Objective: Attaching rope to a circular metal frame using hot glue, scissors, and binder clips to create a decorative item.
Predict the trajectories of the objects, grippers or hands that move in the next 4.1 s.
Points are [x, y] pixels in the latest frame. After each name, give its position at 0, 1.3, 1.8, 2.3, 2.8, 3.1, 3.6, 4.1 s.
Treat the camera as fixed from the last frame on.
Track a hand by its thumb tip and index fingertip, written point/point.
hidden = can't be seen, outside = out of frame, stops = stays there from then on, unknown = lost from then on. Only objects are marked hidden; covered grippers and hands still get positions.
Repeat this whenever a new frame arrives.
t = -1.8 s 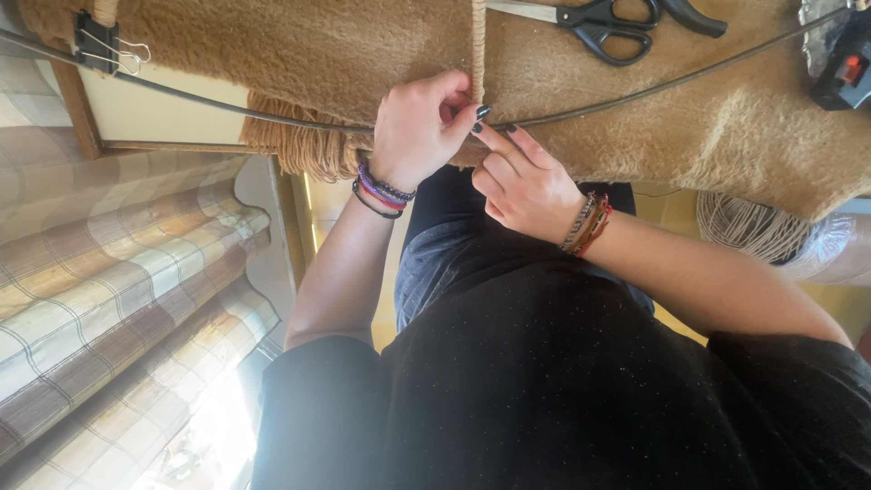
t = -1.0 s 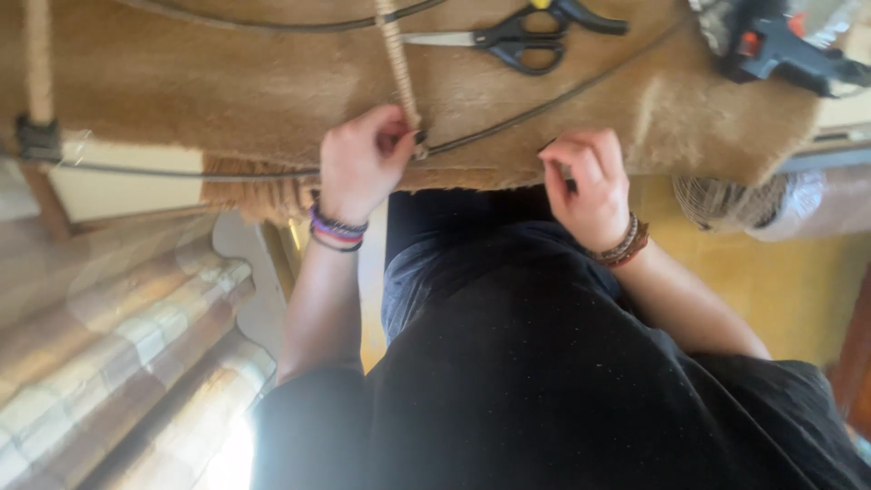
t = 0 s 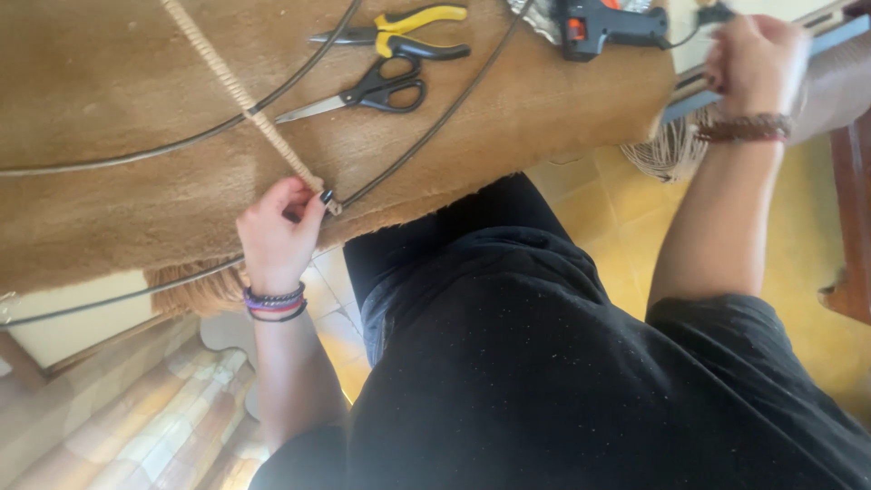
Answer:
black binder clip: hidden hidden [354, 179] [335, 191] [349, 195] hidden hidden hidden
circular metal frame with rope-wrapped spokes: [301, 169] [301, 169] [309, 191] [302, 199] [305, 198] stops
left hand: [319, 196]/[314, 192] [279, 190]/[273, 173] [292, 238]/[312, 234] [303, 247]/[301, 251] [265, 219]/[256, 206] [288, 224]/[279, 215] [362, 238]/[320, 210] [337, 240]/[317, 207]
right hand: [737, 28]/[731, 32] [371, 243]/[382, 244] [381, 168]/[384, 171] [357, 186]/[340, 162] [369, 177]/[341, 169] [379, 212]/[328, 202] [376, 216]/[326, 189] [373, 218]/[329, 185]

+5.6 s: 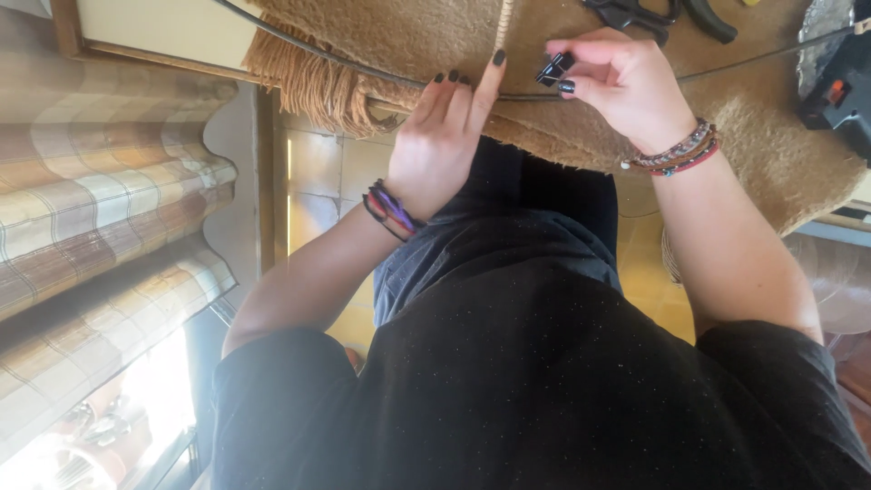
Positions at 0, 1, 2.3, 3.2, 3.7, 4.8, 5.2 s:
black binder clip: [554, 68] [515, 67] [600, 82] [600, 82] [600, 82] [707, 102] outside
circular metal frame with rope-wrapped spokes: [498, 54] [494, 48] [496, 35] [612, 48] stops
left hand: [459, 100]/[490, 60] [437, 71]/[450, 84] [452, 88]/[448, 58] outside [435, 46]/[452, 1] [605, 99]/[564, 90] [600, 94]/[572, 97]
right hand: [564, 82]/[549, 52] [533, 79]/[519, 58] [589, 75]/[586, 50] [466, 85]/[463, 86] [623, 103]/[614, 125] [709, 115]/[715, 130] [758, 3]/outside

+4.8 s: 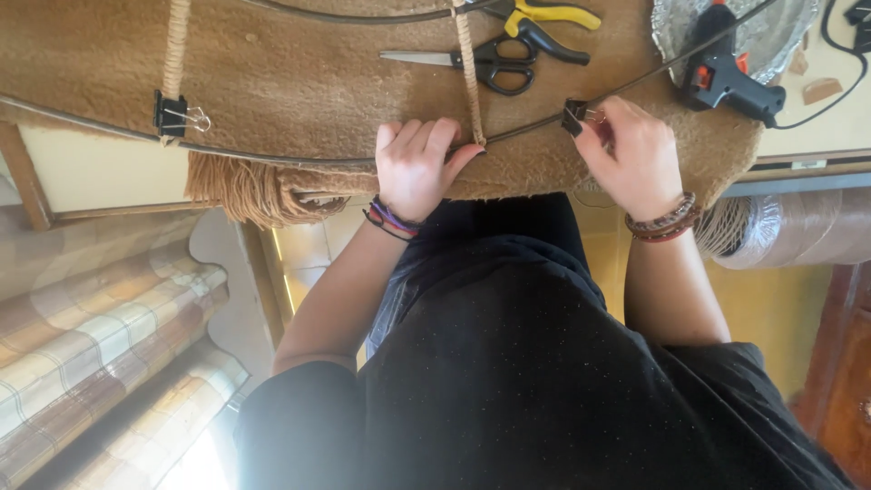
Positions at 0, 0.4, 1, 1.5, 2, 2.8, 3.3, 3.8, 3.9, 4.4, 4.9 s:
black binder clip: [576, 117] [591, 12] hidden hidden hidden hidden hidden hidden hidden hidden hidden
yellow and black pliers: [527, 18] [527, 18] [554, 55] [579, 88] [552, 112] [541, 115] [531, 115] [541, 121] [543, 118] [535, 115] [541, 121]
left hand: [486, 141]/[448, 143] [481, 138]/[459, 147] [481, 138]/[455, 141] [481, 140]/[450, 147] [474, 138]/[469, 133] [475, 138]/[470, 126] [476, 138]/[466, 126] [471, 141]/[468, 136] stops
right hand: [588, 125]/[600, 135] [589, 27]/[621, 7] unknown

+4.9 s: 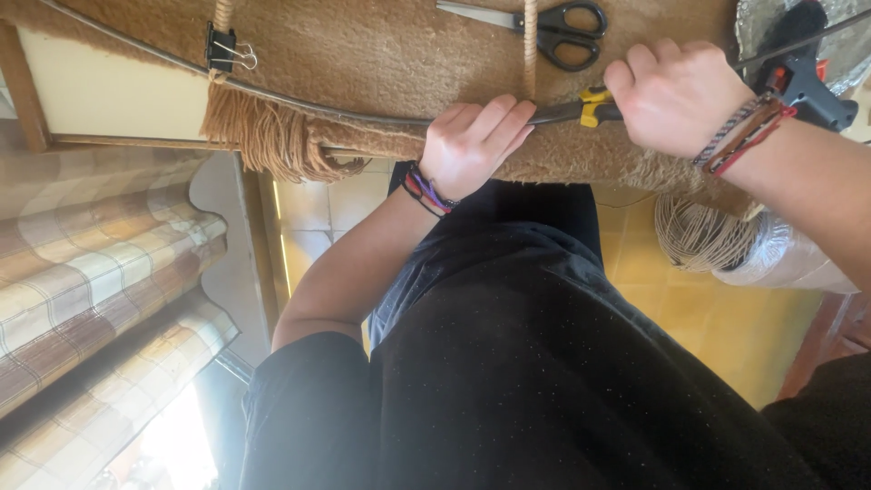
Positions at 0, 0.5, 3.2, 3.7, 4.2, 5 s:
yellow and black pliers: [595, 106] [590, 100] [638, 7] stops
black and orange hot glue gun: [797, 71] [797, 71] hidden outside [611, 29] [592, 43]
circular metal frame with rope-wrapped spokes: [529, 75] [531, 69] [534, 59] [532, 48] [528, 39] [525, 46]
left hand: [529, 116]/[527, 111] [532, 114]/[525, 114] [523, 97]/[535, 106] [527, 99]/[534, 106] [530, 86]/[528, 108] [507, 91]/[517, 98]

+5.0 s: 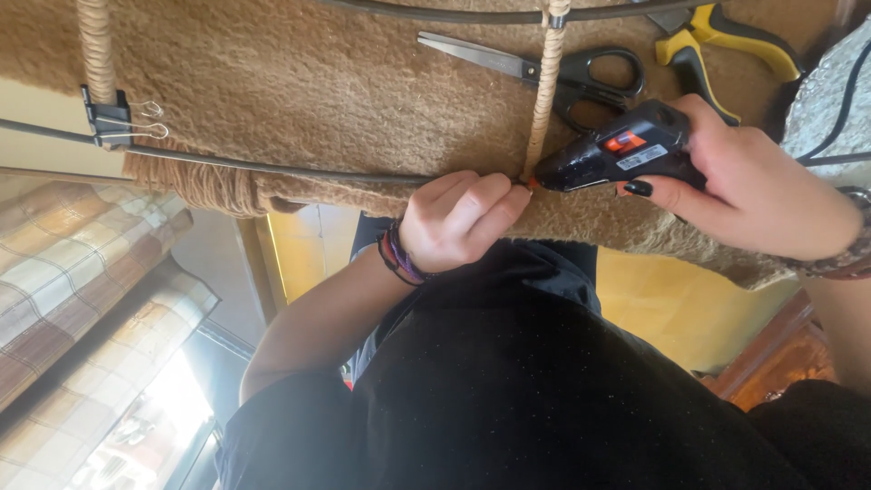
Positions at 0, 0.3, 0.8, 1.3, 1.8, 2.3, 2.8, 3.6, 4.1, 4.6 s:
black and orange hot glue gun: [626, 150] [633, 152] [632, 158] [631, 157] [635, 155] [637, 151] [643, 156] [650, 159] [810, 174] outside
circular metal frame with rope-wrapped spokes: [539, 128] [538, 125] [527, 126] [527, 126] [525, 129] [529, 128] [529, 128] [524, 130] [538, 149] [540, 168]
left hand: [509, 184]/[521, 193] [526, 196]/[522, 205] [520, 193]/[519, 209] [517, 189]/[508, 215] [523, 196]/[521, 208] [523, 196]/[523, 207] [504, 204]/[510, 219] [503, 184]/[504, 210] [497, 191]/[516, 204] [530, 195]/[501, 193]
right hand: [648, 189]/[647, 136] [653, 190]/[658, 137] [656, 197]/[661, 141] [655, 193]/[661, 144] [657, 190]/[662, 137] [655, 189]/[661, 141] [660, 190]/[661, 148] [665, 196]/[661, 156] [786, 224]/[775, 219] outside

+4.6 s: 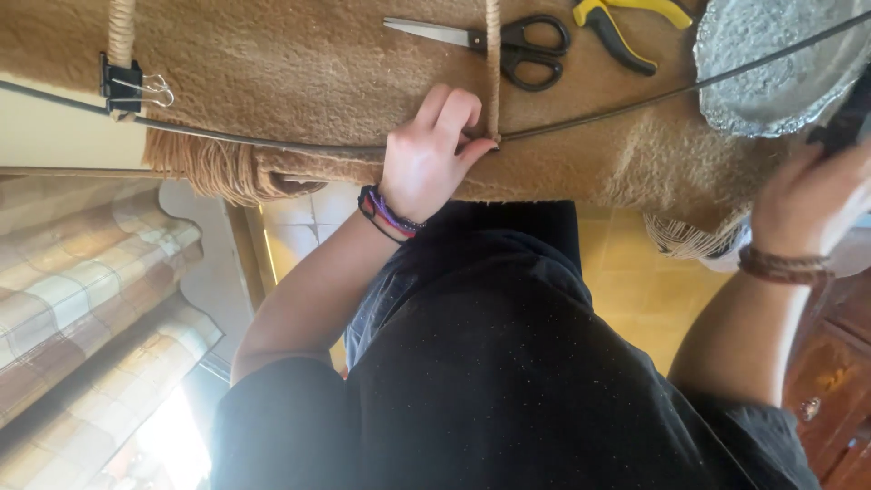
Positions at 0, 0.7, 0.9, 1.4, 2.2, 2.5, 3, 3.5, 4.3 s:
black and orange hot glue gun: [847, 120] [771, 102] stops
left hand: [497, 141]/[468, 129] [491, 132]/[468, 131] [489, 132]/[473, 130] [489, 131]/[474, 130] [462, 129]/[470, 95] [490, 123]/[484, 100] stops
right hand: [811, 148]/outside [526, 182]/[507, 152] [526, 179]/[497, 147] [526, 181]/[500, 142] [526, 189]/[497, 139] [526, 187]/[496, 136] [526, 187]/[496, 137] [532, 190]/[506, 146] [536, 132]/[549, 145]

